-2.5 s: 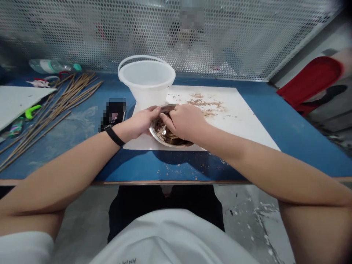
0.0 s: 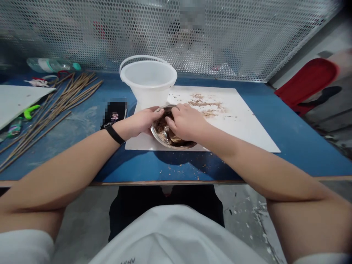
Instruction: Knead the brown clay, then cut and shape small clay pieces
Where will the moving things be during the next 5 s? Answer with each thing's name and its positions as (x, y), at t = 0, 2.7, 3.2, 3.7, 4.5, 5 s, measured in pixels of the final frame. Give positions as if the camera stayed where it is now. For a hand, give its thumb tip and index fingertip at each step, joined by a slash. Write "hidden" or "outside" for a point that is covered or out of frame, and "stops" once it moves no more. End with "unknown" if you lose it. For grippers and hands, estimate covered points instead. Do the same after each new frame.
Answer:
brown clay lump: (173, 122) (169, 134) (169, 129) (171, 131) (172, 130) (173, 125)
right hand: (164, 119)/(171, 117) (154, 139)/(160, 128) (157, 136)/(162, 129) (164, 142)/(166, 131) (153, 131)/(164, 125) (155, 121)/(169, 126)

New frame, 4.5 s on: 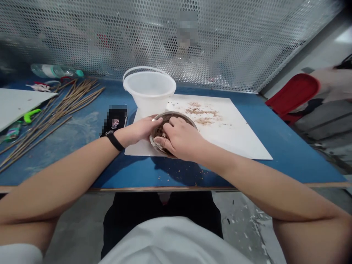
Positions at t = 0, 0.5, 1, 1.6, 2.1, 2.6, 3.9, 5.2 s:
right hand: (154, 137)/(163, 131) (156, 127)/(168, 133) (162, 129)/(166, 125) (167, 151)/(167, 137) (168, 141)/(163, 133) (158, 135)/(164, 130) (158, 134)/(165, 126) (161, 131)/(167, 132)

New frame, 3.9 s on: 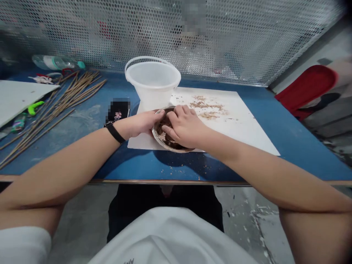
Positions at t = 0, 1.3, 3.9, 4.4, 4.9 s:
right hand: (161, 128)/(167, 120) (163, 125)/(170, 126) (158, 134)/(161, 125) (161, 136)/(171, 132) (170, 139)/(165, 122)

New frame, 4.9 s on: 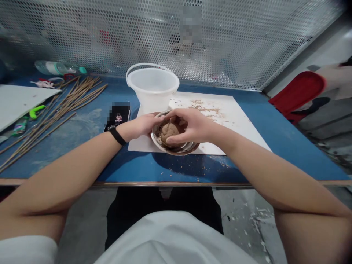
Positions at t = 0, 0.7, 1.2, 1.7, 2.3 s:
brown clay lump: (170, 133) (173, 127) (173, 134) (172, 133) (184, 136)
left hand: (171, 118)/(172, 120) (165, 126)/(170, 120) (168, 112)/(172, 115) unknown
right hand: (170, 141)/(165, 125) (164, 123)/(173, 121) (161, 138)/(165, 131) (162, 137)/(167, 132) (178, 133)/(171, 127)

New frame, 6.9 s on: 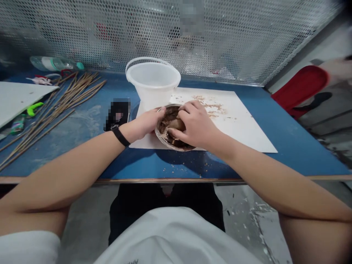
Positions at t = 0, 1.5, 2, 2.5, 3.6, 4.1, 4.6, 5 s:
brown clay lump: (176, 127) (180, 126) (178, 122) (176, 134) (175, 123) (172, 118) (186, 120) (186, 120)
round metal bowl: (178, 128) (176, 125) (176, 125) hidden (176, 125) (176, 121) (180, 125) (180, 122)
right hand: (169, 130)/(176, 123) (172, 120)/(179, 126) (163, 119)/(173, 125) (166, 142)/(170, 133) (169, 123)/(175, 119) (162, 120)/(165, 115) (185, 115)/(188, 114) (185, 115)/(184, 116)

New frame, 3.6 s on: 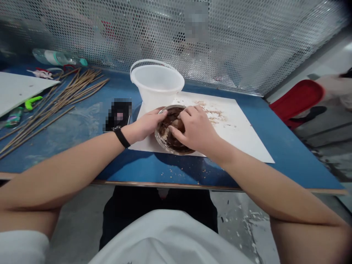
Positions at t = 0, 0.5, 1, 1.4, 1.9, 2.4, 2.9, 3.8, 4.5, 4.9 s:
brown clay lump: (177, 128) (174, 122) (188, 126) stops
white plastic bucket: (158, 87) (158, 87) (158, 87) (157, 88) (157, 85) (157, 84) (159, 83) (162, 83) stops
left hand: (169, 111)/(175, 109) (168, 107)/(172, 110) (172, 118)/(170, 116) (138, 70)/(142, 96) (146, 92)/(142, 85) (150, 94)/(141, 92) (153, 94)/(150, 89) (155, 95)/(147, 97) stops
right hand: (170, 127)/(176, 124) (164, 124)/(166, 118) (186, 120)/(190, 119) (186, 120)/(185, 121) (177, 142)/(177, 125) (176, 141)/(178, 127) (176, 140)/(175, 117) (177, 140)/(178, 110) stops

